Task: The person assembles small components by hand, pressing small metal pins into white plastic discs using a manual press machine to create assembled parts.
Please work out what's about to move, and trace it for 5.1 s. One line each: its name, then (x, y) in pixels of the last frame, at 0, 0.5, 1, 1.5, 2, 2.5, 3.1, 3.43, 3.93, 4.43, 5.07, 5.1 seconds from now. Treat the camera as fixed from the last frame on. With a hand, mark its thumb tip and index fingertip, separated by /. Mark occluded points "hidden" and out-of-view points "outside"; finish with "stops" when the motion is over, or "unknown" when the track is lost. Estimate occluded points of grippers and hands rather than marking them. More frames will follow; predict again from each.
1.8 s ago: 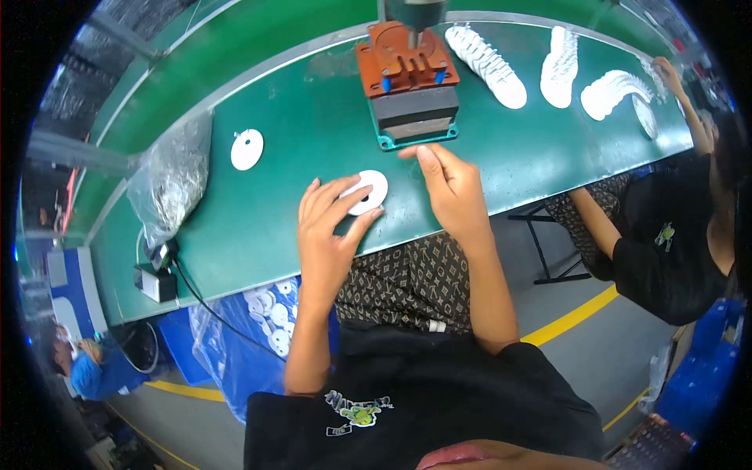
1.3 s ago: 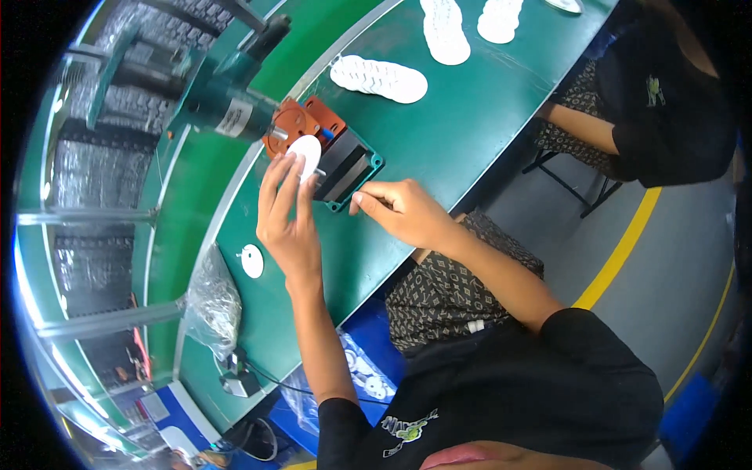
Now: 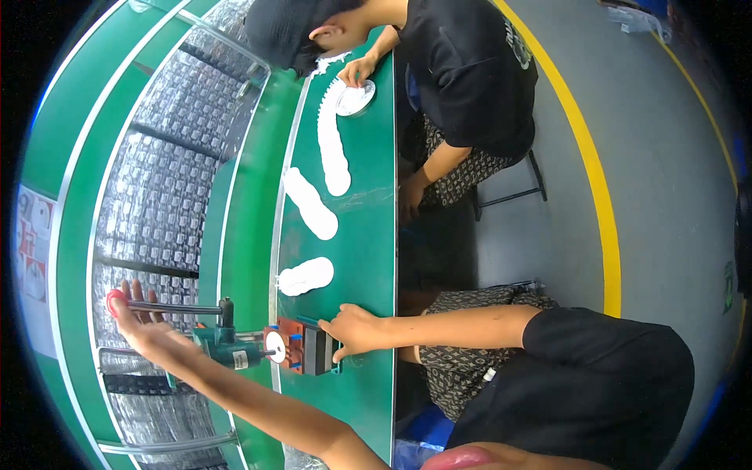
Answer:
white plastic disc: (275, 347) (275, 347) (275, 347) (275, 347) (274, 345) (273, 345) (301, 377) (321, 374) (334, 377) (326, 351) (327, 269) (327, 269)
press lever with red knob: (162, 308) (258, 344) (159, 306) stops
left hand: (109, 302)/(115, 288) (260, 356)/(257, 337) (195, 398)/(175, 370) (296, 353)/(267, 352) (297, 352)/(271, 351) (296, 353)/(270, 353) (328, 378)/(301, 371) (325, 389)/(327, 367) (332, 394)/(328, 371) (331, 390)/(336, 364) (352, 377)/(350, 364) (352, 377)/(350, 364)
right hand: (338, 362)/(325, 324) (332, 358)/(316, 323) (335, 356)/(323, 322) (339, 358)/(325, 324) (340, 353)/(319, 318) (331, 346)/(318, 309) (343, 381)/(307, 347) (348, 383)/(312, 364) (354, 385)/(317, 375) (349, 362)/(315, 332) (336, 283)/(326, 250) (336, 284)/(325, 251)

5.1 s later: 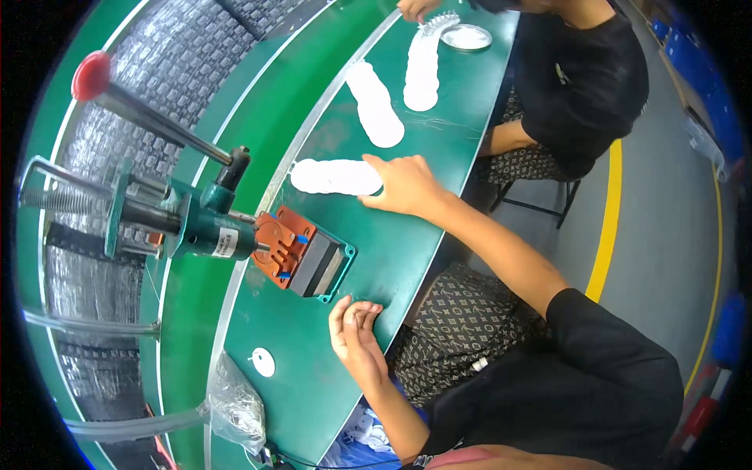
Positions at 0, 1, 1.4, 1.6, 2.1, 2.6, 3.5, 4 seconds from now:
white plastic disc: (263, 362) (259, 348) (270, 348) (273, 337) (319, 346) (348, 324) (353, 327) (346, 327)
small metal pin: hidden hidden hidden hidden (344, 262) (351, 282) (354, 305) (348, 308)
left hand: (348, 314)/(347, 297) (278, 344)/(244, 341) (280, 355)/(257, 344) (281, 349)/(255, 336) (296, 343)/(286, 331) (358, 329)/(321, 322) (376, 324)/(333, 316) (373, 326)/(326, 318)
right hand: (365, 199)/(368, 159) (388, 242)/(367, 237) (374, 226)/(355, 240) (373, 227)/(357, 241) (353, 249)/(340, 262) (352, 286)/(354, 282) (361, 304)/(357, 297) (368, 314)/(355, 302)

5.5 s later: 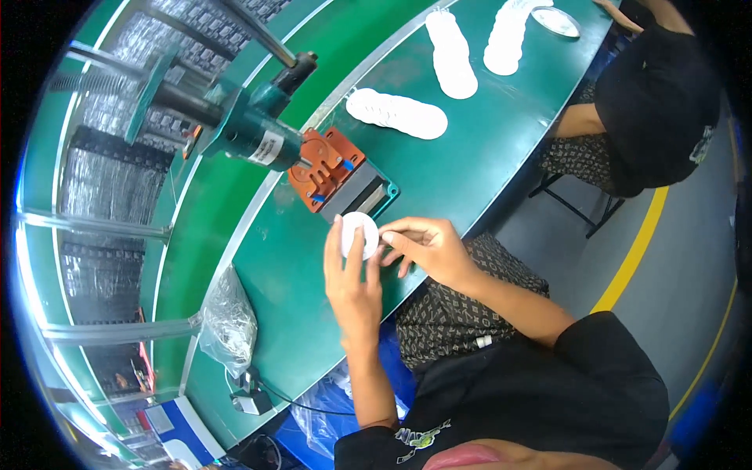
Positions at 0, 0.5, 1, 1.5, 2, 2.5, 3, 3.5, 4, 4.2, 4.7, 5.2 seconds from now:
white plastic disc: (358, 236) (321, 163) (322, 155) (322, 155) (322, 155) (322, 155) (322, 155) (322, 155) (322, 155) (322, 153) (348, 223) (394, 253)
press lever with red knob: (253, 26) (253, 26) (253, 26) (253, 26) (225, 37) (204, 47) (212, 42) (264, 111) outside stops
left hand: (367, 252)/(351, 227) (322, 184)/(310, 163) (348, 220)/(326, 192) outside outside outside outside (329, 120)/(293, 72) (278, 187)/(257, 173) (338, 175)/(308, 151) (356, 231)/(322, 201) (369, 254)/(393, 251)
right hand: (389, 237)/(377, 235) (388, 237)/(377, 238) (373, 195)/(386, 148) (361, 216)/(371, 161) (358, 201)/(368, 151) (351, 206)/(358, 166) (356, 202)/(364, 165) (356, 205)/(363, 165) (368, 198)/(380, 174) (370, 196)/(375, 159) (379, 195)/(385, 154) (399, 273)/(395, 223)

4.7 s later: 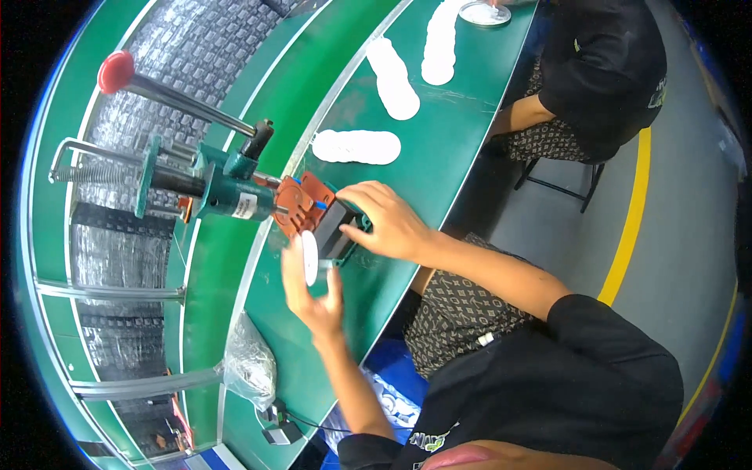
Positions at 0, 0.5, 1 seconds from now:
white plastic disc: (309, 257) (365, 274) (394, 150)
left hand: (332, 262)/(297, 244) (351, 281)/(375, 273) (371, 279)/(376, 262)
right hand: (348, 227)/(344, 190) (381, 292)/(364, 249) (392, 168)/(397, 130)

